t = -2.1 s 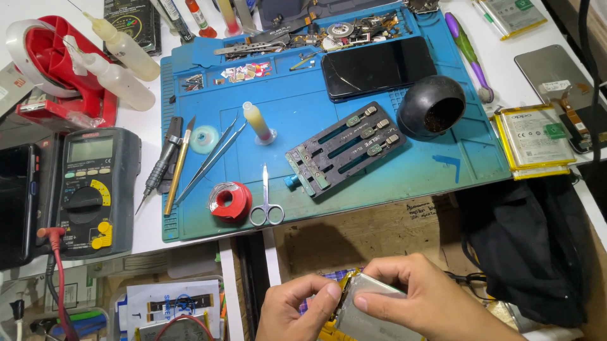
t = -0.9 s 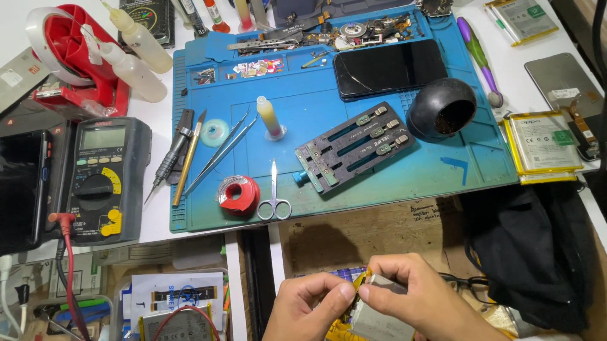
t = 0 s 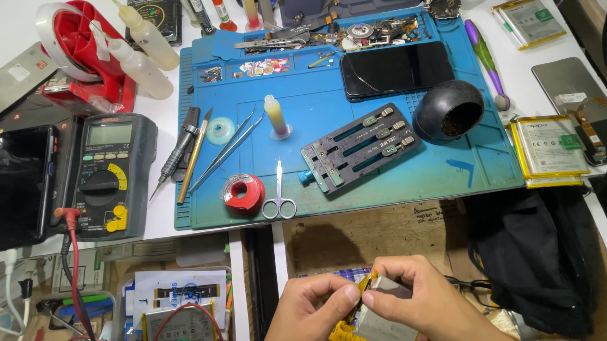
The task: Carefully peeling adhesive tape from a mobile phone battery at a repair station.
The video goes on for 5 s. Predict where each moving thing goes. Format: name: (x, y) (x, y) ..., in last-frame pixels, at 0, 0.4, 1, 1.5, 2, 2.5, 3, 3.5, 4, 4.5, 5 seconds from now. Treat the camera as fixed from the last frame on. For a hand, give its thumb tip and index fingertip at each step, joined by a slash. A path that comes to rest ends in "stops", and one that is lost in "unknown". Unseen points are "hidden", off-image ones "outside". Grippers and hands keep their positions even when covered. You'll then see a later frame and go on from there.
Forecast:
left hand: (357, 286)/(363, 305) (358, 288)/(365, 303) (355, 294)/(358, 302) (353, 296)/(352, 306) (354, 295)/(353, 305) (353, 297)/(352, 307) (357, 295)/(356, 304) (355, 298)/(355, 305) (356, 299)/(356, 305) (361, 300)/(362, 306) (354, 293)/(365, 280)
right hand: (360, 292)/(370, 301) (361, 293)/(373, 303) (359, 289)/(376, 297) (362, 294)/(373, 298) (368, 285)/(379, 298) (367, 282)/(379, 299) (370, 280)/(378, 298) (379, 281)/(379, 300) (370, 282)/(376, 298) (368, 290)/(377, 299) (375, 281)/(383, 290)

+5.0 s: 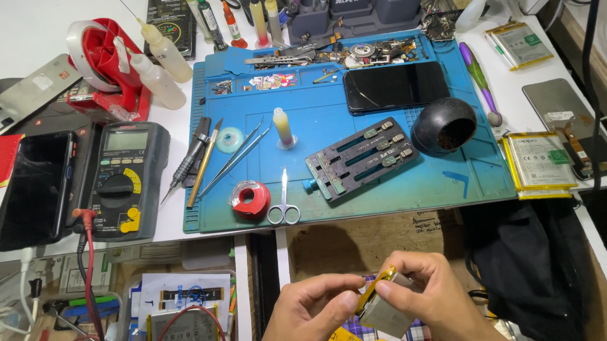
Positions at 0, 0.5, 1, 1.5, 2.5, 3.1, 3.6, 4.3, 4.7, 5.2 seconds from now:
silver phone battery with yellow tape: (387, 308) (379, 308) (377, 307) (376, 302) (353, 322) (354, 324) (352, 318) (360, 313) (358, 316) (357, 310)
left hand: (356, 294)/(366, 283) (354, 295)/(362, 293) (349, 285)/(356, 288) (356, 294)/(340, 249) (346, 294)/(336, 248) (349, 298)/(341, 253) (345, 287)/(339, 253) (355, 290)/(356, 282) (353, 287)/(358, 282) (351, 284)/(352, 272)
right hand: (376, 284)/(383, 294) (369, 288)/(369, 304) (363, 288)/(369, 296) (364, 271)/(364, 275) (369, 286)/(378, 303) (364, 295)/(368, 299) (366, 277)/(366, 292) (362, 280)/(359, 290) (359, 282)/(357, 294) (359, 293)/(354, 292)

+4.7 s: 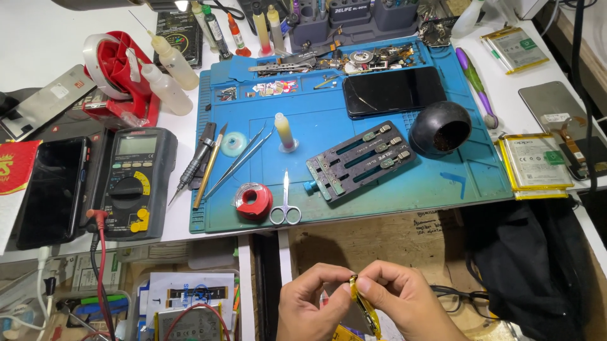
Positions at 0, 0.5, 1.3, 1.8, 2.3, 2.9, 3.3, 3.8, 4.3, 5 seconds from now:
silver phone battery with yellow tape: (357, 313) (356, 307) (353, 310) (361, 314) (358, 314) (358, 314) (356, 314) (358, 283) (355, 286) (353, 289)
left hand: (351, 285)/(356, 280) (349, 282)/(350, 270) (351, 286)/(353, 271) (357, 291)/(361, 275) (359, 294)/(360, 281) (356, 292)/(355, 282) (354, 291)/(354, 280) (367, 295)/(356, 262) (355, 294)/(353, 265) (354, 291)/(351, 268)
right hand: (358, 280)/(356, 292) (357, 290)/(353, 290) (365, 293)/(360, 292) (367, 303)/(366, 305) (366, 283)/(375, 303) (365, 278)/(359, 290) (362, 280)/(356, 290) (371, 268)/(368, 276) stops

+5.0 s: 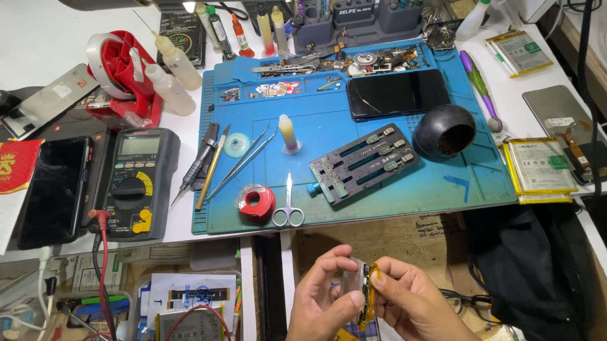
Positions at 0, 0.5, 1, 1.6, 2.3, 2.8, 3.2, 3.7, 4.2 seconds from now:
silver phone battery with yellow tape: (358, 294) (355, 291) (361, 292) (366, 288) (369, 281) (364, 278) (362, 270) (360, 276) (357, 280)
left hand: (359, 295)/(355, 271) (364, 299)/(359, 273) (360, 297)/(358, 273) (361, 303)/(367, 273) (359, 295)/(367, 280) (353, 288)/(360, 287) (355, 283)/(358, 272) (349, 282)/(359, 287) (351, 288)/(353, 300)
right hand: (373, 272)/(373, 284) (370, 289)/(368, 293) (368, 292)/(371, 299) (372, 290)/(366, 293) (367, 289)/(376, 304) (364, 286)/(369, 296) (358, 281)/(361, 291) (358, 287)/(356, 292) (353, 298)/(366, 307)

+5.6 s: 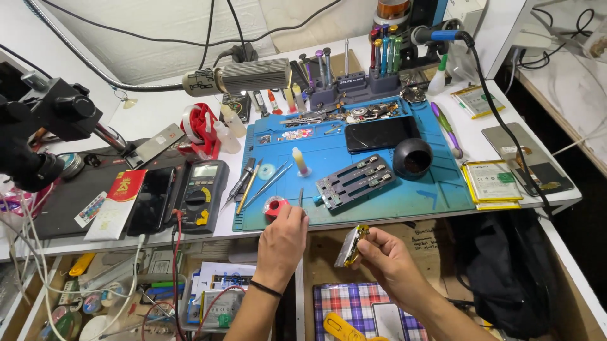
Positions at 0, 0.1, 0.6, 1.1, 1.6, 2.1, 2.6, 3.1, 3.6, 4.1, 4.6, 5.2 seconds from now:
silver phone battery with yellow tape: (352, 246) (353, 244) (355, 240) (357, 249) (356, 247) (364, 240) (361, 236) (372, 227) (380, 224) (365, 229) (355, 235) (350, 247)
small silver scissors: (300, 203) (302, 206) (303, 214) stops
left hand: (307, 218)/(300, 223) (306, 220)/(300, 225) (302, 226)/(296, 220) (315, 233)/(315, 225) (348, 268)/(344, 270) (355, 259)/(352, 254) (351, 253)/(351, 253) (362, 246)/(354, 258) (365, 239)/(359, 250) (352, 249)/(352, 256) (348, 256)/(346, 265) (353, 264)/(341, 265)
right hand: (358, 245)/(353, 245) (359, 243)/(354, 244) (361, 238)/(359, 239) (364, 248)/(358, 250) (361, 253)/(360, 258) (373, 244)/(365, 244) (362, 253)/(357, 256) (368, 246)/(364, 249) (371, 246)/(370, 253) (362, 253)/(358, 256) (364, 261)/(358, 257) (373, 268)/(365, 263)

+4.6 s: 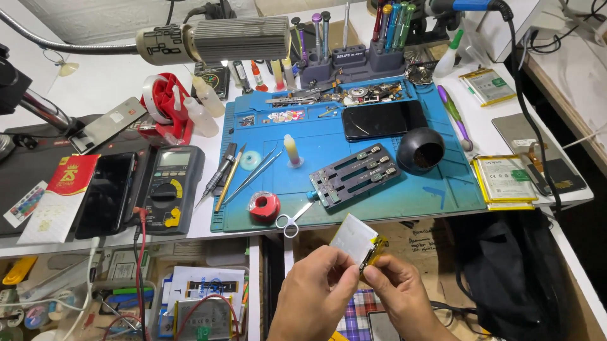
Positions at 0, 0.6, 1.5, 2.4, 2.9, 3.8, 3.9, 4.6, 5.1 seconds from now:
silver phone battery with yellow tape: (358, 242) (350, 254) (355, 247) (355, 250) (354, 248) (366, 252) (370, 256) (374, 256) (354, 248)
left hand: (354, 271)/(350, 281) (357, 277)/(343, 278) (350, 272)/(338, 231) (353, 280)/(345, 238) (347, 274)/(335, 227) (342, 267)/(360, 238) (346, 270)/(365, 240) (347, 268)/(370, 245) (325, 261)/(348, 244)
right hand: (368, 270)/(359, 265) (376, 277)/(366, 269) (369, 273)/(354, 267) (367, 276)/(360, 275) (366, 273)/(358, 273) (369, 271)/(371, 282) (373, 270)/(371, 275) (369, 270)/(372, 283) (368, 274)/(365, 265)

